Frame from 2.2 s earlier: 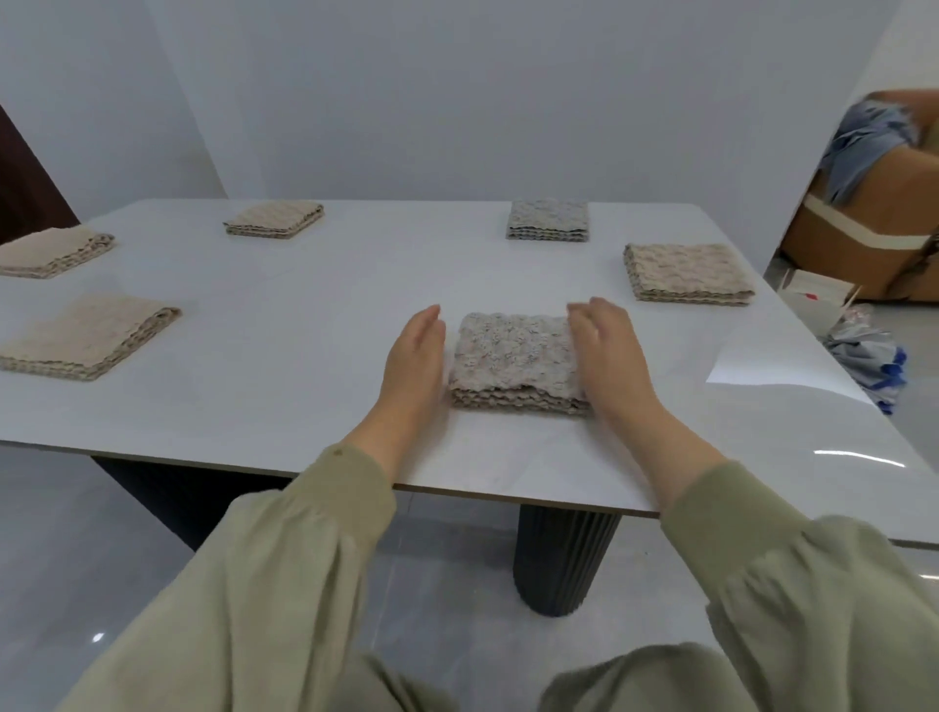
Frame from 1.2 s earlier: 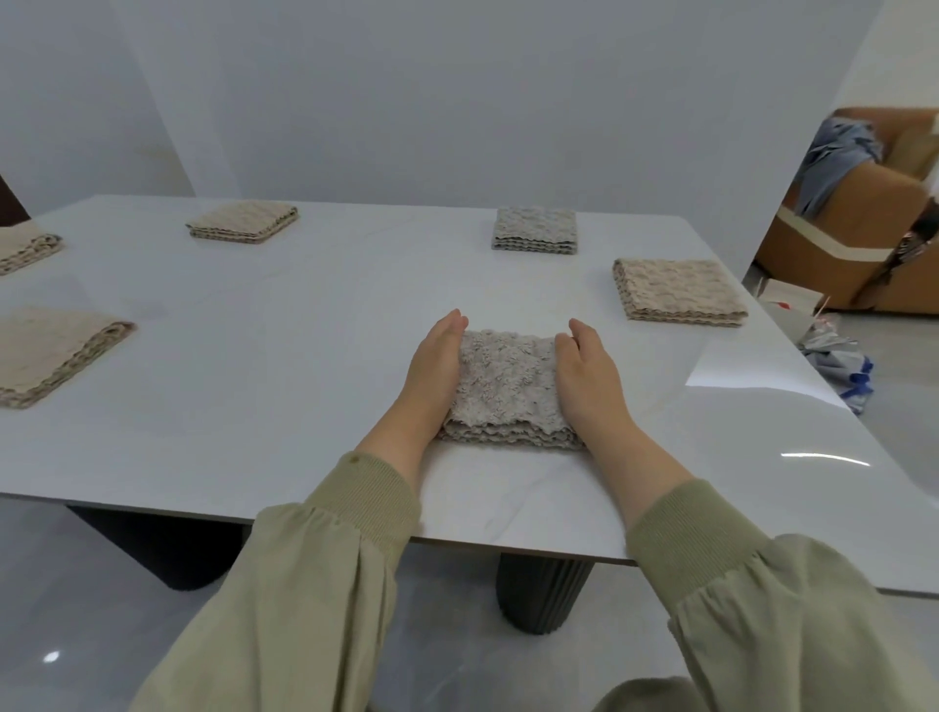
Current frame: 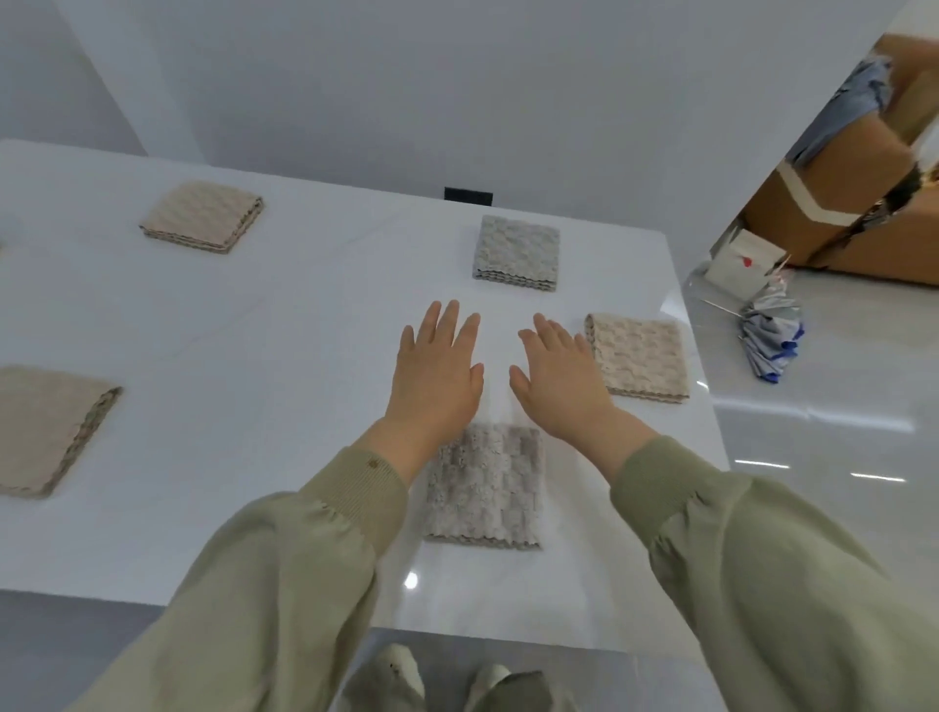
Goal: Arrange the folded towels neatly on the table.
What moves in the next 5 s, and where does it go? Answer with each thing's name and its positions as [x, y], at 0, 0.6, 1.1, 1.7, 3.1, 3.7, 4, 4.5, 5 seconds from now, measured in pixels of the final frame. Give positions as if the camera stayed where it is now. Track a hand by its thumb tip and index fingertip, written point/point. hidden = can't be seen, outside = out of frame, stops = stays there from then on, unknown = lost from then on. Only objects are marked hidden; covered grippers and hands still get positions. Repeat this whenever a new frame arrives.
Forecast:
left hand: [478, 355]/[471, 305] [485, 418]/[459, 382] [462, 540]/[414, 552] [469, 501]/[418, 520] [268, 354]/[243, 299] outside outside outside/[0, 360] outside
right hand: [514, 362]/[526, 325] [542, 399]/[526, 364] [472, 403]/[448, 398] [457, 436]/[435, 428] [321, 336]/[335, 297] [76, 365]/[113, 334] [52, 393]/[101, 375] [60, 395]/[114, 377] [68, 391]/[118, 369]

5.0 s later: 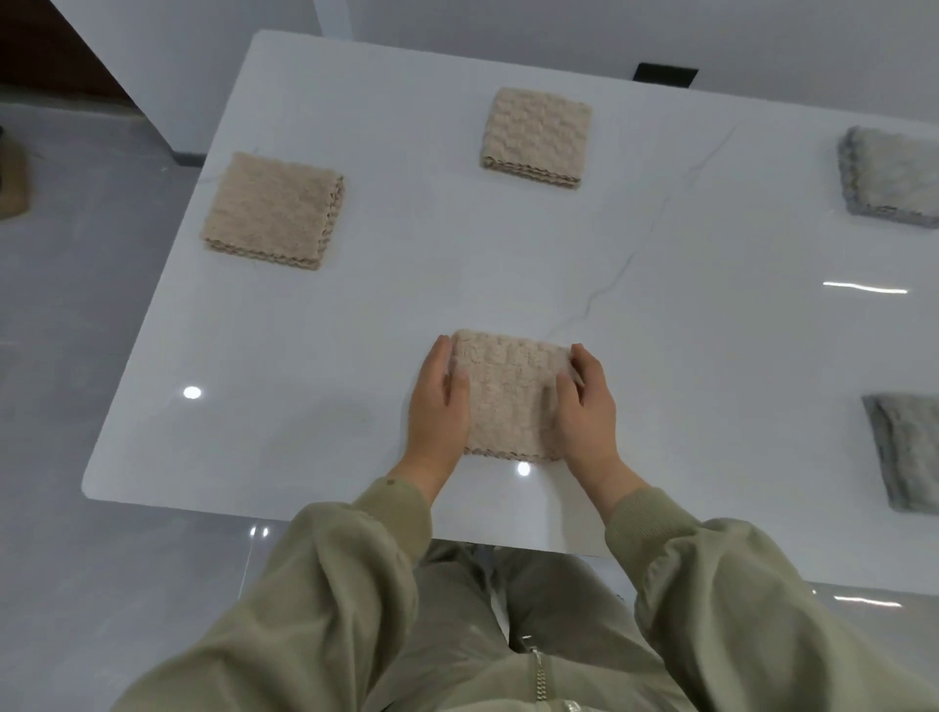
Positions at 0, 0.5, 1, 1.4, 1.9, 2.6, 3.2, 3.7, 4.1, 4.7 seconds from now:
left hand: [460, 365]/[445, 334] [440, 435]/[390, 430] [492, 423]/[436, 431] [495, 419]/[438, 396] [321, 363]/[271, 287] [137, 253]/[95, 157] [166, 173]/[163, 136] [218, 161]/[224, 145] [224, 177]/[225, 155] [192, 178]/[183, 134]
right hand: [562, 371]/[577, 342] [514, 318]/[493, 306] [480, 340]/[456, 335] [494, 329]/[473, 311] [366, 318]/[368, 250] [218, 241]/[234, 173] [281, 193]/[317, 170] [304, 186]/[326, 165] [299, 193]/[320, 168] [286, 188]/[325, 166]

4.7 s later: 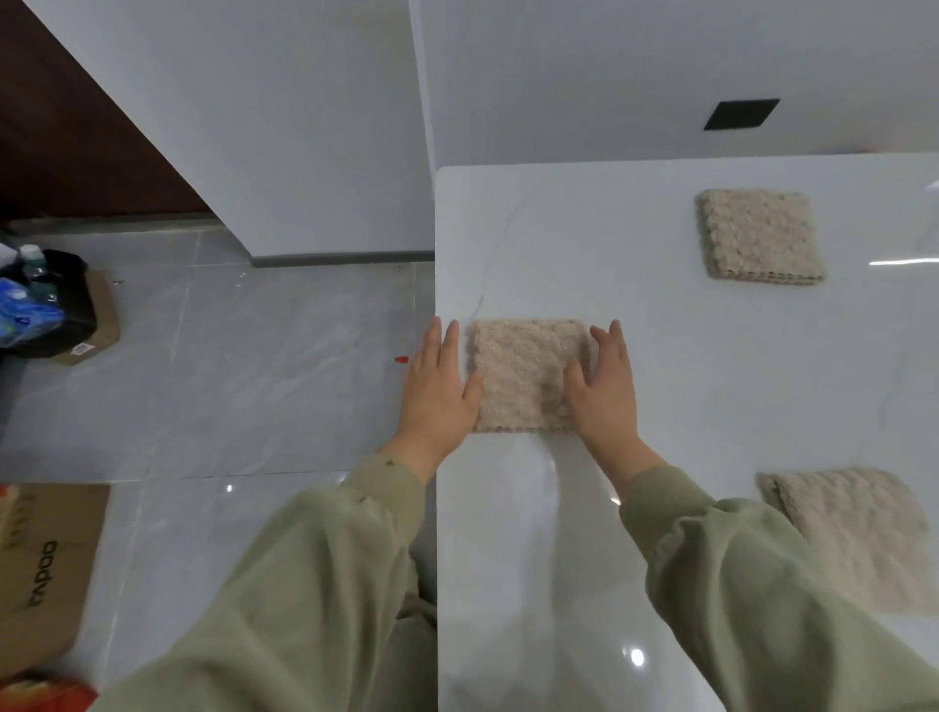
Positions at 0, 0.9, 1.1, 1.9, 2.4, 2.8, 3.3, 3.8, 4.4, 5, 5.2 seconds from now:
left hand: [476, 365]/[450, 317] [323, 346]/[337, 275] [379, 307]/[403, 243] [526, 296]/[565, 281] [546, 329]/[576, 321] [540, 330]/[574, 319] [533, 339]/[579, 338] [529, 285]/[583, 263] [507, 97]/[550, 67] [590, 113]/[638, 99] [626, 141]/[676, 136]
right hand: [575, 358]/[598, 324] [370, 351]/[418, 309] [418, 317]/[474, 290] [551, 393]/[601, 420] [555, 402]/[592, 421] [550, 410]/[586, 424] [545, 397]/[591, 416] [541, 316]/[595, 321] [517, 129]/[559, 137] [593, 143]/[632, 160] [628, 171]/[669, 189]

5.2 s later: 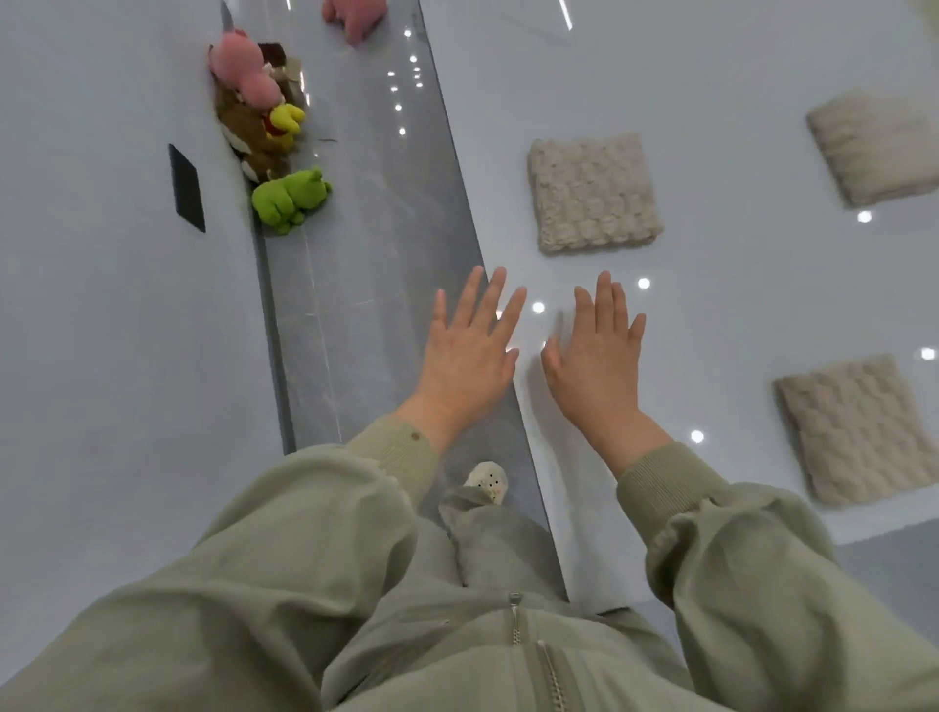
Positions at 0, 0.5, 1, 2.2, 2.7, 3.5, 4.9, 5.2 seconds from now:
folded beige towel: [594, 194] [594, 194] [594, 194] [587, 216] [587, 218] [588, 210] [585, 219] [585, 219]
left hand: [515, 344]/[517, 281] [575, 232]/[600, 195] [584, 125]/[613, 102] [602, 149]/[623, 137] [568, 130]/[588, 113] [562, 183]/[527, 164] [493, 107]/[509, 36] [444, 10]/outside
right hand: [558, 338]/[584, 287] [607, 248]/[658, 227] [611, 211]/[652, 237] [635, 219]/[662, 236] [657, 231]/[685, 231] [638, 155]/[630, 145] [540, 107]/[577, 80] [480, 23]/[529, 2]

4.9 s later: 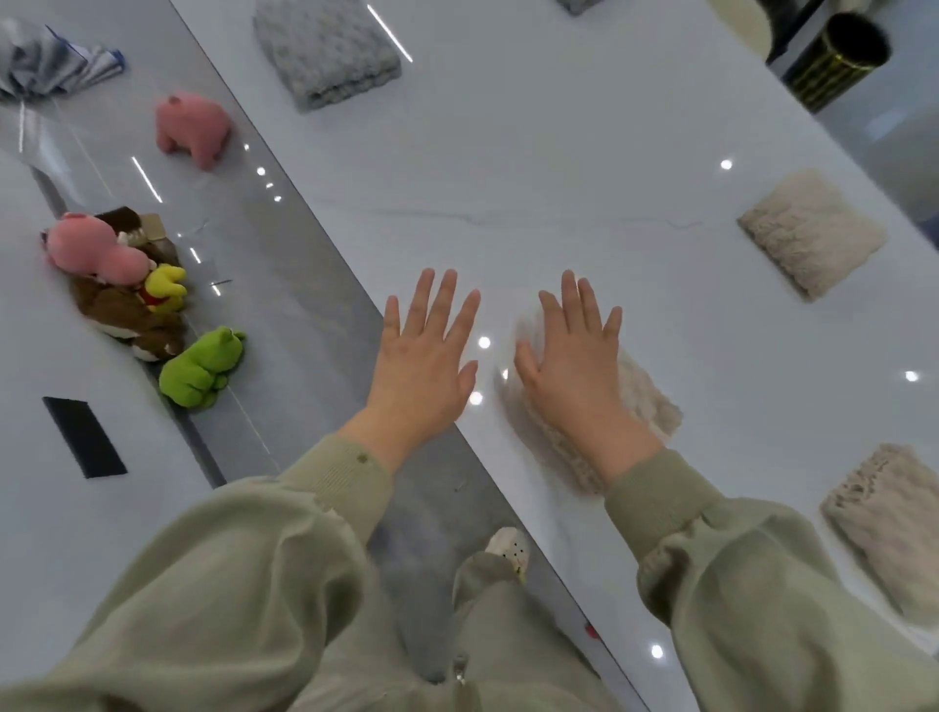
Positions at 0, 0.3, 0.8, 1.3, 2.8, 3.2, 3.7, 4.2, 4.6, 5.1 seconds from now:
folded gray towel: [326, 47] [326, 47] [326, 47] [326, 47] [337, 42] [334, 35] [316, 6] [316, 6] [316, 6] [339, 42]
left hand: [474, 351]/[468, 280] [382, 266]/[386, 192] [364, 151]/[384, 82] [367, 53]/[400, 3] outside [319, 6]/[349, 1] outside outside/[331, 7] outside/[396, 11] [376, 15]/[416, 64]
right hand: [524, 337]/[547, 290] [427, 267]/[469, 226] [416, 172]/[462, 149] [415, 91]/[463, 80] [366, 53]/[398, 59] [359, 57]/[398, 70] [343, 48]/[383, 64] [279, 40]/[301, 79] [286, 49]/[299, 89] [316, 72]/[322, 108]

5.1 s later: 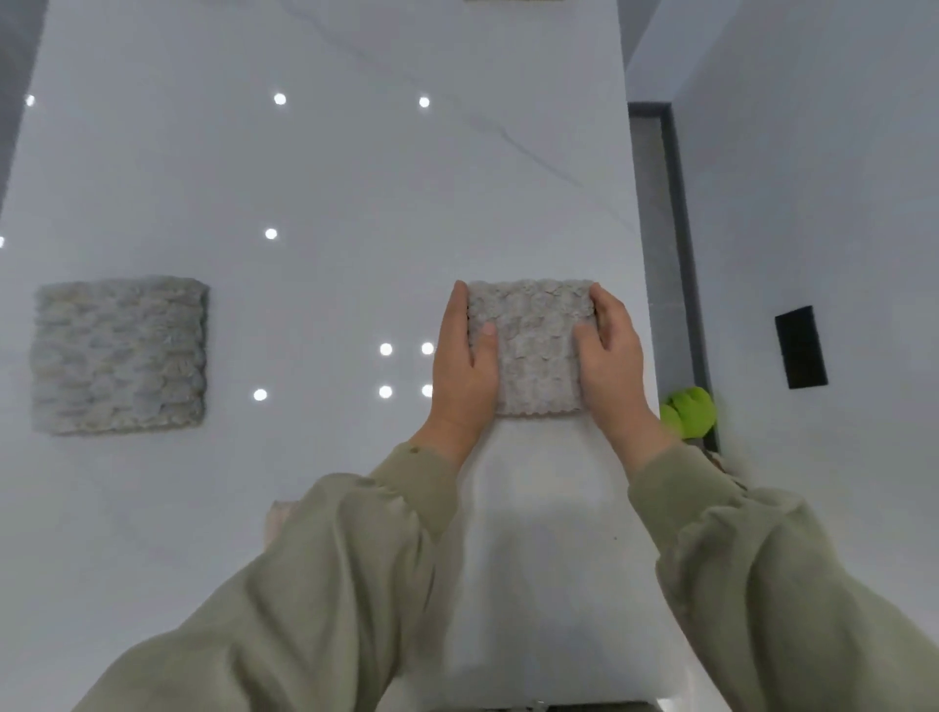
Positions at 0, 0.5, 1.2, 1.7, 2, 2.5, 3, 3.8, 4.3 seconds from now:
folded gray towel: [533, 346] [541, 315] stops
folded beige towel: [282, 518] [282, 518] [282, 518] [282, 518] [282, 518] [282, 518] [339, 599] [365, 582] [365, 582]
left hand: [489, 322]/[461, 285] [508, 285]/[476, 251] [510, 298]/[476, 247] [516, 397]/[502, 320] [483, 500]/[465, 431] [286, 594]/[272, 524] [284, 617]/[270, 538] [310, 590]/[321, 511] [357, 508]/[401, 479]
right hand: [578, 321]/[589, 285] [582, 291]/[591, 257] [596, 290]/[610, 257] [567, 392]/[595, 335] [529, 488]/[558, 427] [419, 596]/[439, 528] [379, 595]/[408, 541] [417, 575]/[456, 520] [436, 686]/[481, 667]

